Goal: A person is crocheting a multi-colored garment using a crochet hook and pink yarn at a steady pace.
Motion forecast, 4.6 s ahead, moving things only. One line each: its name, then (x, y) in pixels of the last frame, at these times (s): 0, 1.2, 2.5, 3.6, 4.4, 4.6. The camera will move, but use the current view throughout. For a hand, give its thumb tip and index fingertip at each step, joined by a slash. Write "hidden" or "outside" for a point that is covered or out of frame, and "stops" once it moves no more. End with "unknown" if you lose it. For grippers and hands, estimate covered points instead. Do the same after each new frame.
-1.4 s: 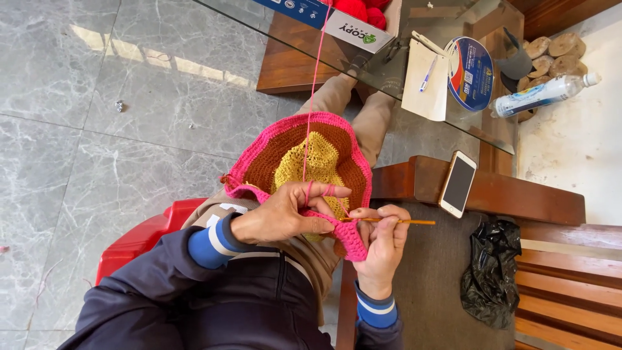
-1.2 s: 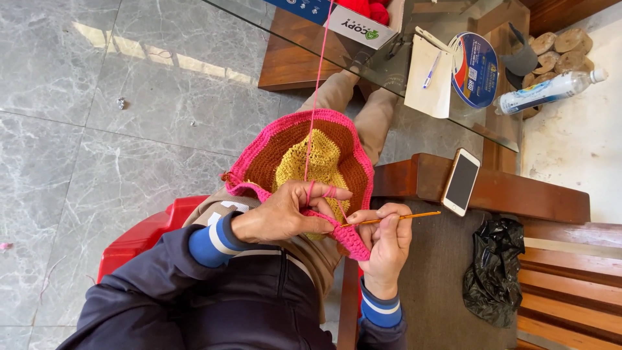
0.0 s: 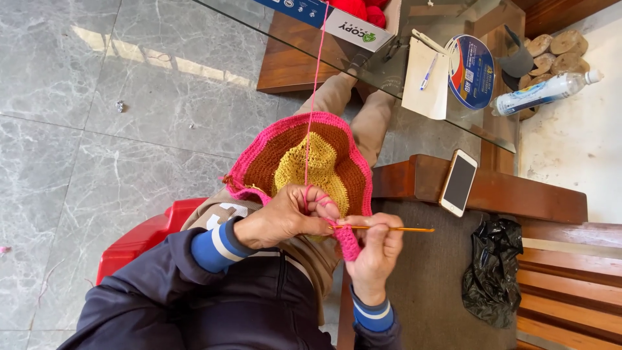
orange metal crochet hook: (384, 228) (368, 251) (388, 229) (396, 250) (391, 263) (395, 253)
left hand: (334, 231)/(336, 215) (341, 240)/(340, 177) (332, 215)/(319, 219) (333, 227)/(348, 196) (323, 234)/(343, 207) (322, 237)/(341, 212)
right hand: (382, 226)/(370, 224) (351, 228)/(349, 220) (392, 227)/(380, 228) (390, 244)/(385, 235) (382, 262)/(375, 256) (390, 252)/(382, 244)

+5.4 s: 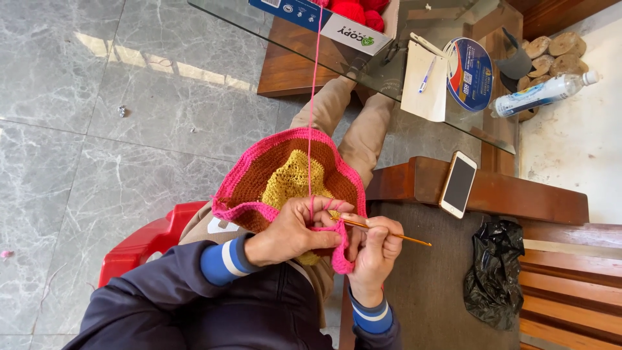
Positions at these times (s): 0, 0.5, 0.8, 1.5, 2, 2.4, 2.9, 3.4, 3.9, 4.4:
pink, brown and yellow crocheted piece: (294, 179) (296, 178) (297, 177) (304, 165) (330, 194) (342, 197) (347, 188) (337, 178) (330, 179) (316, 180)
orange metal crochet hook: (385, 231) (391, 251) (391, 242) (357, 175) (414, 225) (426, 238) (419, 230) (435, 246) (419, 231) (414, 223)
pink yarn strand: (313, 102) (319, 102) (318, 103) (303, 93) (320, 102) (340, 100) (356, 98) (346, 99) (349, 94) (335, 97)
left hand: (343, 240)/(349, 213) (329, 241)/(353, 213) (319, 237)/(339, 216) (318, 181)/(325, 180) (380, 217)/(386, 215) (379, 227)/(399, 195) (375, 227)/(398, 203) (388, 209)/(376, 219) (386, 222)/(404, 178) (375, 229)/(390, 174)
right hand: (381, 228)/(369, 230) (384, 250)/(378, 235) (393, 242)/(379, 239) (322, 234)/(328, 206) (416, 223)/(401, 213) (416, 228)/(410, 220) (415, 235)/(417, 224) (436, 255)/(440, 246) (417, 232)/(418, 218) (431, 230)/(419, 223)

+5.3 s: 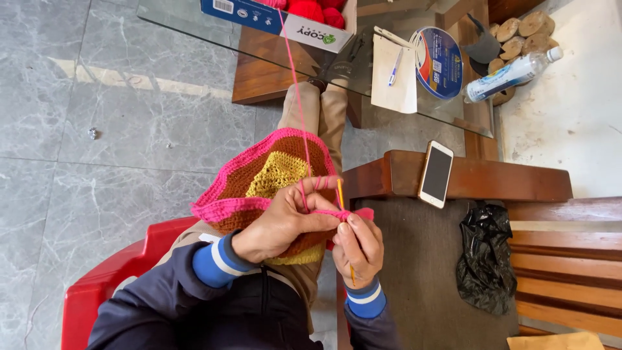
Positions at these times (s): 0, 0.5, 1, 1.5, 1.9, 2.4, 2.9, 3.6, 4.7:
pink, brown and yellow crocheted piece: (272, 185) (272, 183) (290, 167) (275, 179) (277, 180) (270, 180) (279, 171) (274, 181) (278, 179)
orange metal crochet hook: (346, 231) (377, 225) (381, 216) (384, 221) (344, 227) (392, 242) (381, 220) (354, 238) (391, 250)
pink yarn strand: (297, 97) (296, 98) (276, 94) (283, 95) (298, 97) (281, 98) (278, 99) (297, 105) (285, 99)
left hand: (336, 220)/(341, 185) (339, 227)/(341, 207) (316, 186)/(314, 181) (344, 221)/(331, 161) (340, 225)/(328, 157) (331, 218)/(340, 197) (323, 203)/(318, 199) (346, 230)/(338, 174) (326, 221)/(339, 203)
right hand: (343, 229)/(341, 229) (387, 224)/(377, 220) (393, 211)/(381, 216) (394, 219)/(381, 221) (343, 230)/(344, 225) (398, 238)/(389, 235) (393, 217)/(379, 218) (347, 234)/(354, 226) (396, 254)/(386, 244)

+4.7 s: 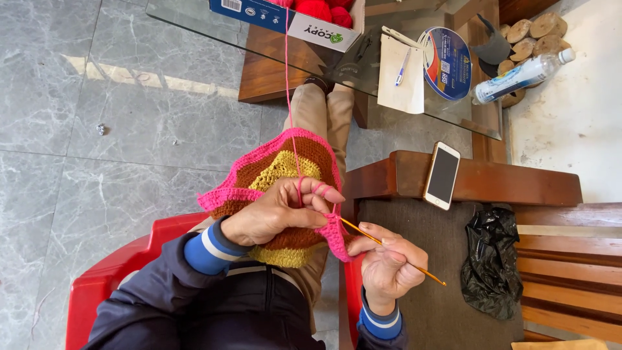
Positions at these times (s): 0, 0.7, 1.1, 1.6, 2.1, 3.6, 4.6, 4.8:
pink, brown and yellow crocheted piece: (280, 177) (289, 181) (295, 185) (292, 179) (289, 177) (285, 171) stops
orange metal crochet hook: (393, 251) (380, 224) (336, 188) (328, 186) (328, 183) (318, 216) stops
pink yarn strand: (289, 97) (298, 104) (293, 94) (285, 90) (283, 86) (275, 94) stops
left hand: (328, 221)/(341, 202) (345, 228)/(352, 206) (308, 193)/(311, 189) (306, 190)/(309, 189) (303, 188)/(306, 187) (296, 216)/(298, 218) stops
right hand: (397, 254)/(388, 244) (386, 221)/(373, 219) (361, 210)/(360, 204) (439, 197)/(452, 201) (443, 195)/(471, 204) (431, 197)/(449, 201) stops

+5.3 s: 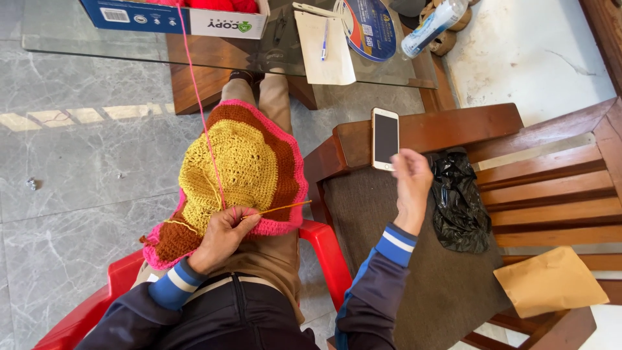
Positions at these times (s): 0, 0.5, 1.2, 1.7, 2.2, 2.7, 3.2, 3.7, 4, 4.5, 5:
pink, brown and yellow crocheted piece: (233, 177) (227, 166) (208, 190) (209, 185) (207, 187) (207, 185) (203, 187) (204, 184) (205, 188) (202, 190) (196, 189)
orange metal crochet hook: (280, 208) (319, 194) (321, 209) (314, 198) (312, 208) (297, 231) (317, 243) (317, 225) (306, 213) (293, 223) (314, 229)
pink yarn strand: (199, 102) (194, 97) (168, 118) (178, 111) (180, 113) (191, 107) (176, 115) (179, 115) (178, 114) (185, 114) (177, 114)
left hand: (256, 216)/(260, 216) (283, 198)/(287, 196) (271, 224)/(271, 186) (261, 226)/(264, 189) (265, 227)/(267, 201) (260, 215)/(259, 191) (255, 221)/(248, 223) (263, 214)/(258, 196) (275, 225)/(267, 176) (270, 221)/(230, 161) (253, 225)/(247, 164)
right hand: (395, 155)/(403, 149) (292, 206)/(288, 183) (304, 211)/(300, 204) (311, 199)/(306, 192) (305, 203)/(297, 205) (286, 217)/(281, 217) (300, 232)/(301, 224) (307, 225)/(306, 222) (300, 211)/(296, 203) (275, 214)/(271, 205) (304, 227)/(302, 213)

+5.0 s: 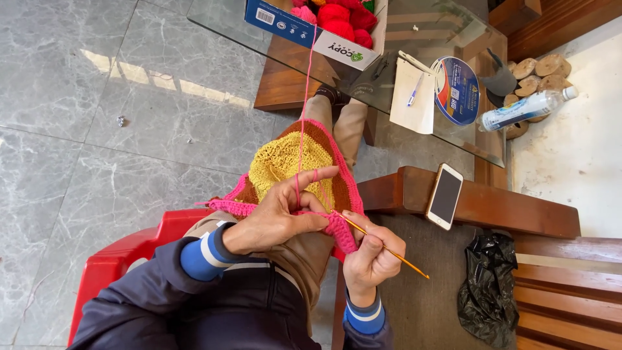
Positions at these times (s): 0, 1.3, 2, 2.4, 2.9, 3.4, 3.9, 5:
orange metal crochet hook: (381, 245) (382, 254) (370, 235) (360, 241) (356, 242) (374, 254) (383, 241) (360, 211)
left hand: (329, 222)/(340, 168) (326, 226)/(343, 175) (342, 236)/(342, 171) (345, 229)/(340, 166) (341, 232)/(341, 172) (327, 221)/(344, 175) (337, 235)/(353, 198) (347, 213)/(340, 160)
right hand: (374, 240)/(372, 228) (375, 253)/(371, 232) (363, 229)/(356, 218) (352, 237)/(356, 221) (348, 235)/(351, 222) (367, 251)/(367, 237) (385, 243)/(375, 240) (365, 206)/(352, 202)

